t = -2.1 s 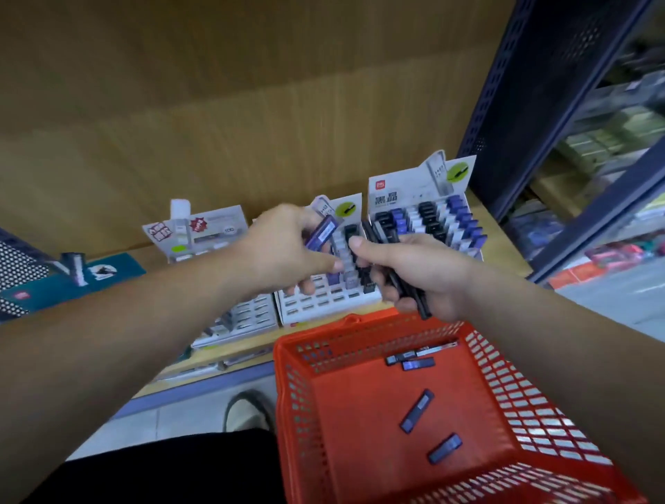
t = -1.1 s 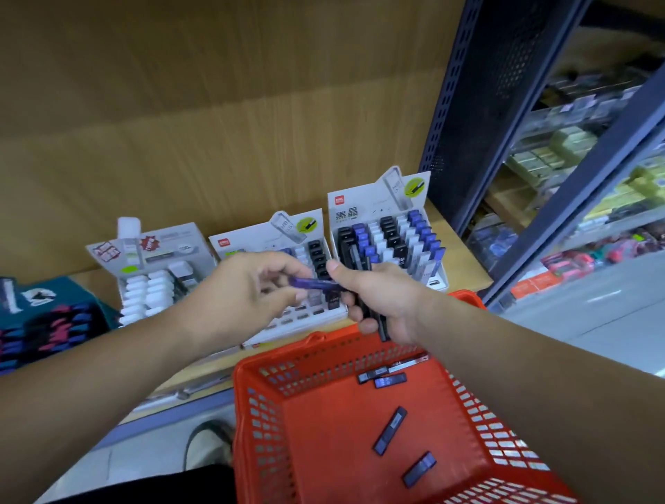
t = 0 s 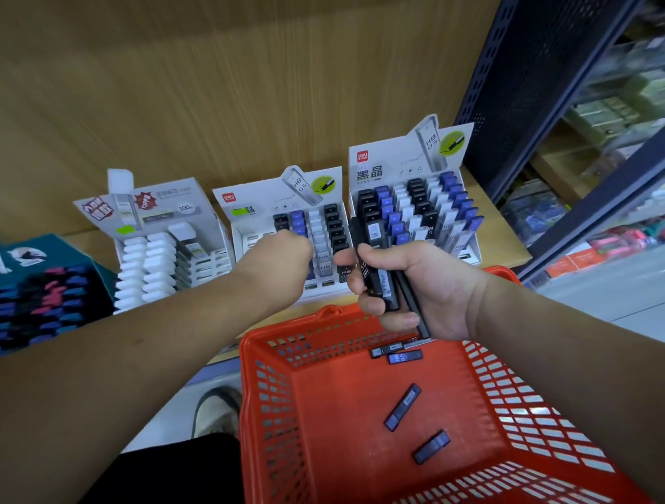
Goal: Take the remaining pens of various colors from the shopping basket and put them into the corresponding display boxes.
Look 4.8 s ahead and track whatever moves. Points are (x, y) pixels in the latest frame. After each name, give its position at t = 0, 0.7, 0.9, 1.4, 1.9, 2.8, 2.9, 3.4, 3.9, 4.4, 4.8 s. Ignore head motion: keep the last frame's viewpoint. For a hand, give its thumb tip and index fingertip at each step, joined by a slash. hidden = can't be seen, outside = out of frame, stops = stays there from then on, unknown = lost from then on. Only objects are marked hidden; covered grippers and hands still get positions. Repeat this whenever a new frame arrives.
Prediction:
bunch of black lead refill cases: (387, 279) (462, 315) (521, 309) (514, 256) (512, 258) (523, 262) (531, 263) (538, 249) (525, 231) (530, 269) (529, 263)
black HB lead refill case: hidden (399, 277) (432, 227) (436, 223) (446, 234) hidden hidden hidden hidden hidden hidden
black HB lead refill case: hidden hidden hidden hidden hidden (494, 237) (500, 245) (480, 216) (488, 210) (448, 241) (450, 251)
left hand: (299, 263)/(293, 274) (410, 250)/(406, 265) (426, 212)/(431, 229) (437, 213)/(443, 205) (455, 226)/(455, 216) (452, 223)/(458, 199) (484, 245)/(505, 217) (479, 228)/(483, 207) (483, 223)/(466, 216) (445, 231)/(456, 220) (448, 235)/(450, 227)
right hand: (356, 254)/(338, 270) (430, 274)/(416, 301) (479, 256)/(478, 292) (498, 230)/(476, 240) (496, 236)/(475, 242) (497, 233)/(476, 243) (495, 235)/(484, 258) (503, 213)/(481, 226) (493, 199)/(502, 226) (512, 216)/(495, 246) (518, 215)/(511, 243)

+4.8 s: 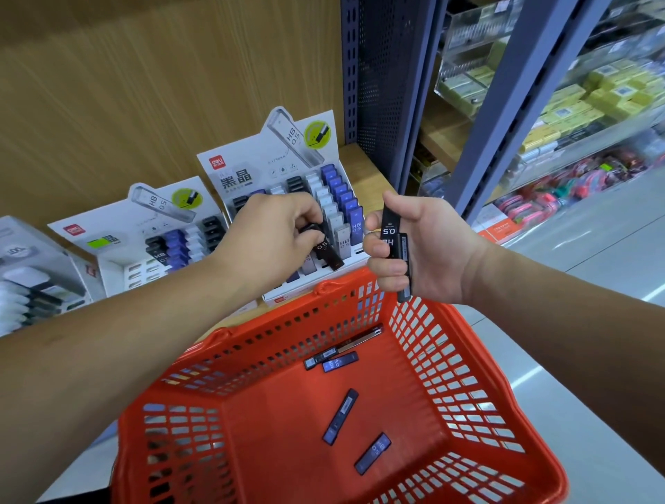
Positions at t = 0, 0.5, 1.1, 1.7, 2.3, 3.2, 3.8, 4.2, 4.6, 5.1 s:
bunch of black lead refill cases: (395, 249) (394, 249) (382, 225) (165, 190) (173, 233) (148, 268) (160, 274) stops
black lead refill case: hidden hidden hidden (125, 267) (139, 256) hidden hidden hidden hidden hidden
long purple lead refill case: (340, 417) (340, 417) (340, 417) (340, 417) (340, 417) (340, 417) (340, 417) (340, 417) (345, 403) (331, 375)
short purple lead refill case: (372, 453) (372, 453) (372, 453) (372, 453) (372, 453) (372, 453) (372, 453) (372, 453) (364, 460) (367, 420)
left hand: (320, 232)/(321, 223) (318, 232)/(319, 225) (317, 248)/(323, 242) (93, 272)/(80, 266) (130, 261)/(135, 258) (120, 294)/(135, 282) (121, 302)/(136, 291) (278, 410)/(284, 415) (343, 423)/(338, 406) (336, 378)/(325, 353)
right hand: (382, 200)/(374, 231) (383, 197)/(374, 229) (379, 169)/(379, 191) (148, 202)/(160, 211) (170, 245)/(171, 232) (152, 267)/(138, 262) (138, 273)/(144, 259) (331, 426)/(343, 420) (356, 470)/(349, 429) (363, 362)/(353, 331)

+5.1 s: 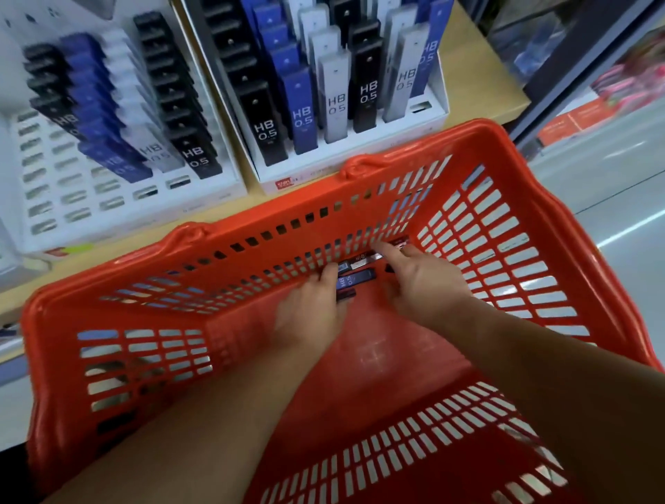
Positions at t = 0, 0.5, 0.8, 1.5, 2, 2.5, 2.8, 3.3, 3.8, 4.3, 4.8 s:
black lead refill case with barcode: (346, 266) (339, 306) (327, 309) (276, 321) outside (58, 139) hidden hidden hidden hidden hidden
long purple lead refill case: (344, 294) (333, 294) (315, 295) (232, 301) outside outside (71, 96) outside outside (449, 15) (457, 53)
short purple lead refill case: (355, 279) (355, 279) (360, 299) (324, 250) outside (86, 32) outside outside outside (545, 9) outside
short purple lead refill case: (385, 345) (391, 305) (394, 281) hidden hidden hidden hidden hidden hidden (560, 106) (580, 80)
dark red lead refill case: (376, 255) (376, 277) (386, 277) (378, 232) outside (162, 19) outside outside outside (597, 30) (623, 14)
left hand: (350, 298)/(336, 268) (356, 317)/(329, 301) (340, 307)/(333, 298) (276, 311)/(276, 317) outside outside (40, 123)/(21, 136) outside outside outside (475, 13)/(451, 43)
right hand: (386, 280)/(374, 242) (381, 280)/(388, 264) (382, 296)/(383, 279) (334, 243)/(342, 254) outside/(9, 97) (95, 45)/(123, 67) outside outside/(13, 23) outside (547, 16)/(509, 65) outside/(527, 39)

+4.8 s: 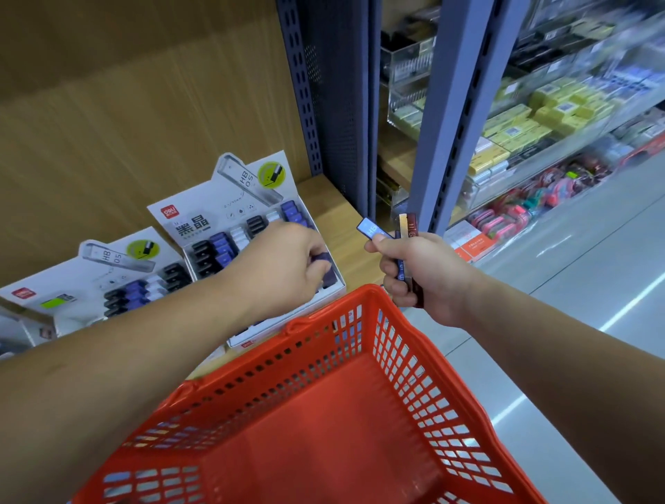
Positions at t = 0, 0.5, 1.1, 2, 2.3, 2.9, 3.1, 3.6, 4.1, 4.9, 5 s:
short purple lead refill case: (373, 231) (380, 226) (195, 258) (122, 363) (129, 361) stops
short purple lead refill case: (401, 268) (411, 262) (263, 280) (161, 321) (167, 316) (112, 340) (66, 343) (59, 323) (100, 342) (74, 327) (62, 325)
dark red lead refill case: (409, 237) (419, 226) (266, 248) (178, 302) (185, 294) (146, 304) (119, 272) (112, 269) (107, 296) (102, 272) (91, 271)
left hand: (325, 257)/(317, 271) (326, 253)/(318, 264) (197, 263)/(207, 274) (119, 359)/(113, 361) (123, 355)/(119, 358) (86, 337)/(83, 322) (68, 350)/(49, 344) (50, 337)/(48, 328) (92, 336)/(95, 311) (71, 329)/(72, 296) (62, 319)/(56, 300)
right hand: (374, 240)/(367, 252) (381, 235)/(381, 252) (227, 268)/(230, 275) (133, 318)/(138, 334) (147, 308)/(153, 313) (125, 341)/(124, 354) (77, 338)/(101, 337) (122, 275)/(130, 292) (113, 296)/(127, 314) (114, 274)/(118, 292) (103, 273)/(107, 290)

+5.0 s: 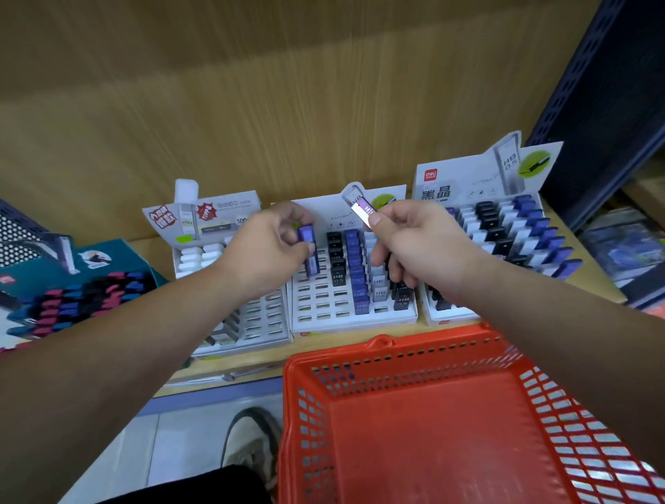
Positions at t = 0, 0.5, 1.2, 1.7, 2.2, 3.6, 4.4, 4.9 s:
short purple lead refill case: (309, 250) (319, 247) (317, 243) hidden hidden hidden (264, 258) (264, 258)
dark red lead refill case: (365, 212) (371, 223) (362, 233) (322, 243) (158, 308) (105, 344) (120, 349) (120, 349)
left hand: (309, 245)/(312, 227) (312, 243)/(324, 234) (304, 235)/(308, 241) (287, 255)/(305, 224) (17, 347)/(41, 349) (6, 406)/(23, 392) (15, 380)/(15, 350) (16, 366)/(29, 346)
right hand: (375, 217)/(369, 233) (376, 224)/(369, 239) (369, 233)/(362, 250) (326, 242)/(321, 262) (19, 383)/(26, 345) outside outside (74, 365)/(87, 297)

